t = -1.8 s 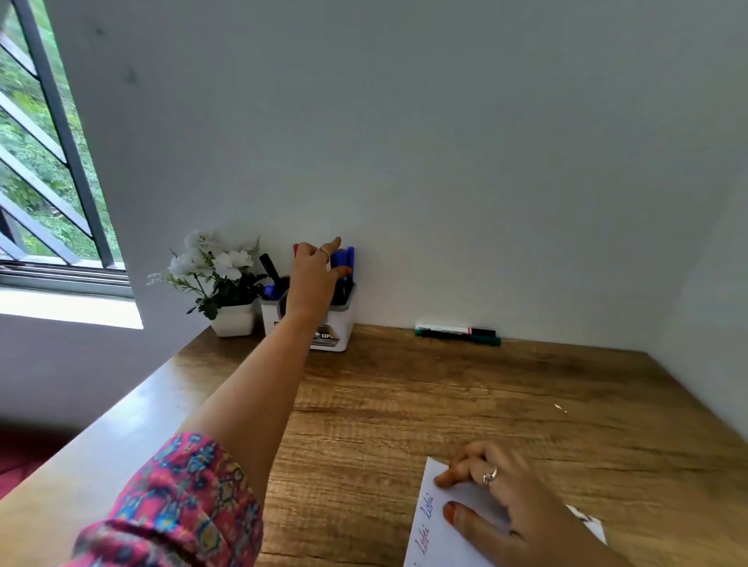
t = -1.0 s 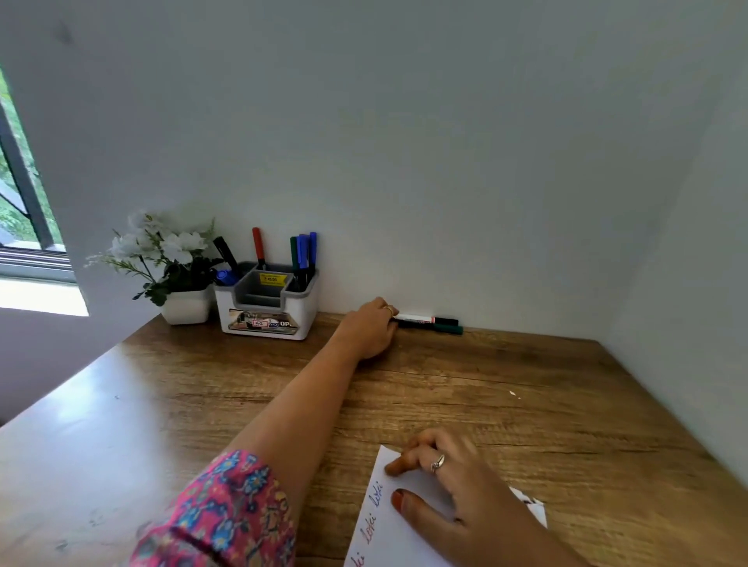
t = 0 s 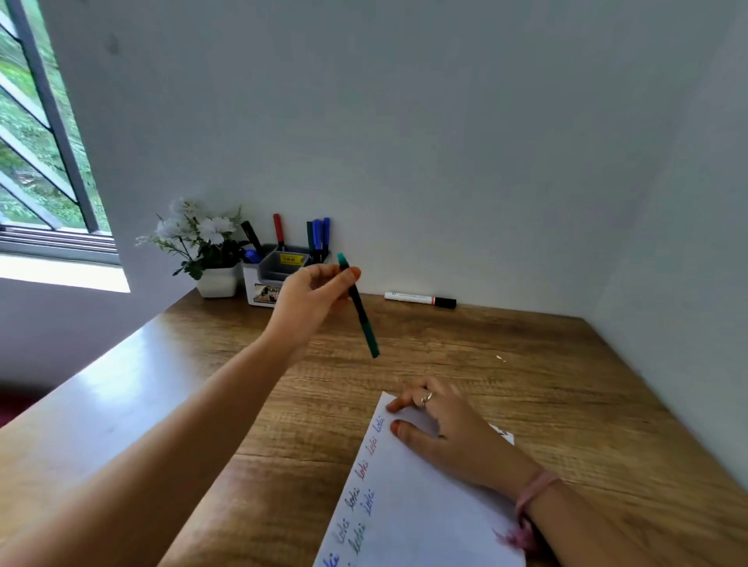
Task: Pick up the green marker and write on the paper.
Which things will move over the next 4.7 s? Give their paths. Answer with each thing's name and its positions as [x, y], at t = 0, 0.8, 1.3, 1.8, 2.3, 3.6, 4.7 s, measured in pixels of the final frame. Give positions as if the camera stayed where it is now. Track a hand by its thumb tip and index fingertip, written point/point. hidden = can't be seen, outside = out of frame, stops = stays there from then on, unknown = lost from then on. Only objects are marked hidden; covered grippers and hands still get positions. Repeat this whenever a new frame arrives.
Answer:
green marker: [359, 306] [387, 391] [422, 357] [458, 352] [419, 409] stops
green marker cap: [372, 343] [389, 450] [368, 412] [351, 382] [352, 403] [348, 401] [352, 395]
left hand: [358, 272]/[356, 272] [395, 334]/[400, 333] [427, 369]/[424, 398] [401, 389]/[398, 380] [382, 449]/[400, 403] [380, 442]/[397, 403] [380, 444]/[392, 383]
right hand: [393, 422]/[383, 402] [389, 384]/[377, 385] [412, 361]/[401, 366] [440, 347]/[443, 348] [389, 448]/[379, 441] [392, 455]/[388, 451] [393, 444]/[385, 446]

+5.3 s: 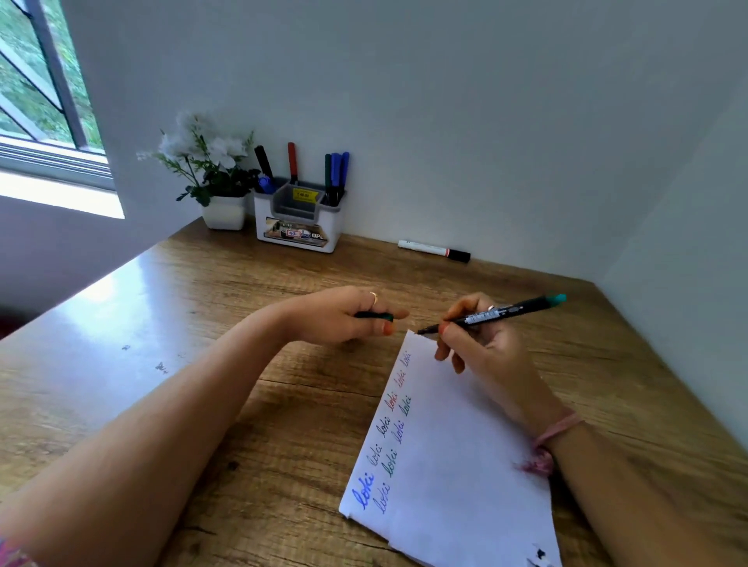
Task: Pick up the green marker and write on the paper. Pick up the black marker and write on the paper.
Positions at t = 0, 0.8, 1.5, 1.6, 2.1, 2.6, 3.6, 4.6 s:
green marker: [493, 314] [456, 339] [469, 350] [445, 324] [332, 192] [323, 165] [329, 175] [329, 175]
black marker with white barrel: [434, 249] [434, 249] [434, 249] [434, 249] [434, 249] [434, 249] [435, 248] [388, 253]
green marker cap: [374, 316] [391, 315] [390, 314] [374, 293] [284, 192] hidden hidden hidden
black marker cap: [459, 255] [459, 255] [459, 255] [459, 255] [459, 255] [459, 255] [460, 254] [402, 294]
left hand: [391, 326]/[407, 319] [411, 327]/[428, 325] [423, 336]/[439, 329] [409, 314]/[415, 300] [314, 188]/[299, 177] [307, 144]/[316, 110] [419, 248]/[417, 234] [390, 216]/[383, 209]
right hand: [437, 325]/[447, 322] [447, 320]/[418, 326] [424, 330]/[417, 310] [422, 355]/[412, 338] [414, 371]/[410, 351] [421, 364]/[406, 340] [413, 362]/[406, 343] [416, 364]/[411, 348]

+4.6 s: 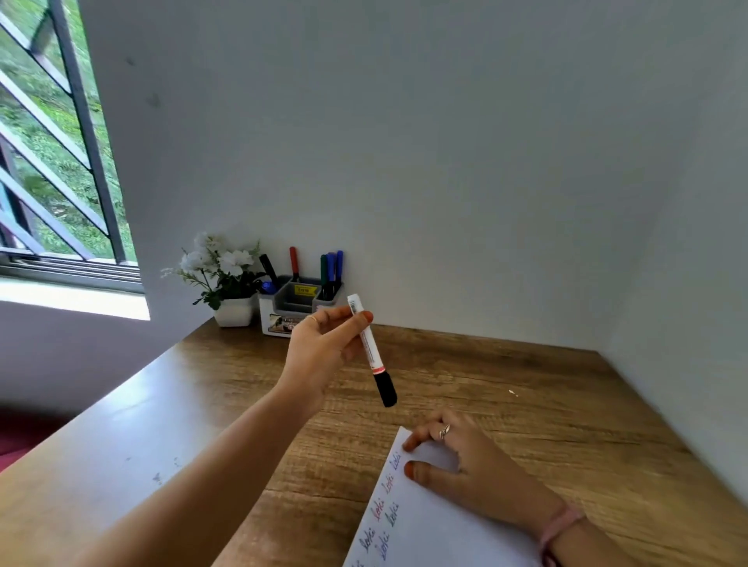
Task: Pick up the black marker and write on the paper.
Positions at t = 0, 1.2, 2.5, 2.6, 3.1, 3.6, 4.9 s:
black marker with white barrel: [372, 350] [441, 398] [456, 399] [455, 419] [441, 440] [431, 446] [435, 438]
left hand: [368, 318]/[363, 310] [440, 402]/[437, 432] [407, 417]/[404, 407] [405, 452]/[413, 417] [401, 465]/[415, 428] [401, 455]/[401, 427] [400, 455]/[399, 426]
right hand: [402, 465]/[399, 445] [424, 410]/[416, 412] [447, 392]/[449, 393] [427, 420]/[438, 415] [412, 475]/[402, 467] [409, 485]/[400, 482] [410, 474]/[404, 474]

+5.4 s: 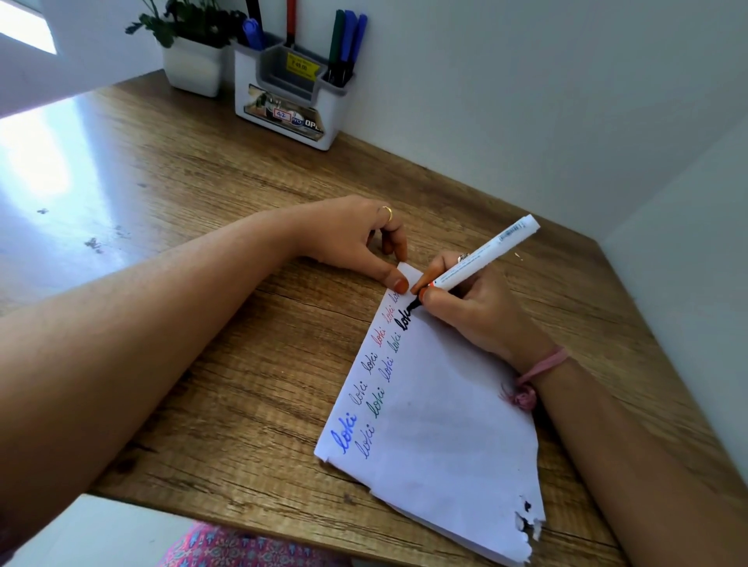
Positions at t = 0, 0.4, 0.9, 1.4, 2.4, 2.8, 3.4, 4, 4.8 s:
black marker with white barrel: [475, 262] [473, 263] [512, 253] [496, 249] [467, 244] [458, 232] [455, 234] [382, 164] outside
black marker cap: hidden hidden [372, 221] [400, 214] [409, 216] [411, 201] [415, 197] [363, 102] outside
left hand: [408, 285]/[408, 256] [408, 284]/[407, 258] [366, 239]/[408, 232] [397, 237]/[415, 207] [415, 224]/[430, 216] [414, 211]/[428, 194] [418, 210]/[438, 192] [363, 102]/[357, 78] outside
right hand: [418, 297]/[423, 297] [418, 294]/[425, 294] [451, 259]/[457, 248] [475, 238]/[482, 231] [485, 242]/[467, 225] [477, 244]/[474, 233] [487, 242]/[468, 239] [437, 292]/[420, 269] [438, 298]/[415, 275]

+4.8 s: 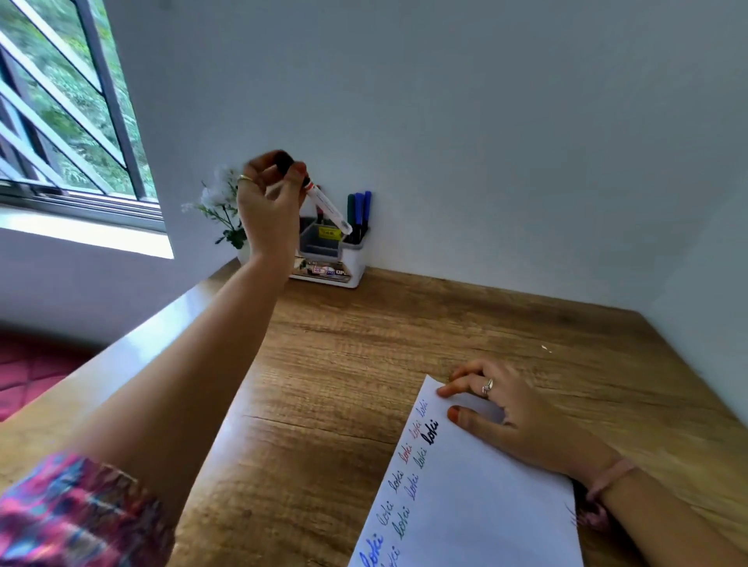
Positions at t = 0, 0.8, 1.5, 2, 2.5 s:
black marker with white barrel: [316, 195] [351, 223] [359, 235] stops
white paper with handwriting: [473, 503] [473, 503] [457, 492] [452, 491] [459, 485]
black marker cap: [290, 166] [349, 199] [365, 219] stops
left hand: [302, 169]/[286, 160] [357, 197]/[345, 188] [406, 379]/[408, 341] [395, 429]/[407, 393] [390, 398]/[385, 369]
right hand: [453, 415]/[434, 392] [454, 409]/[434, 387] [461, 398]/[447, 380] [466, 391]/[448, 366] [466, 395]/[451, 377]

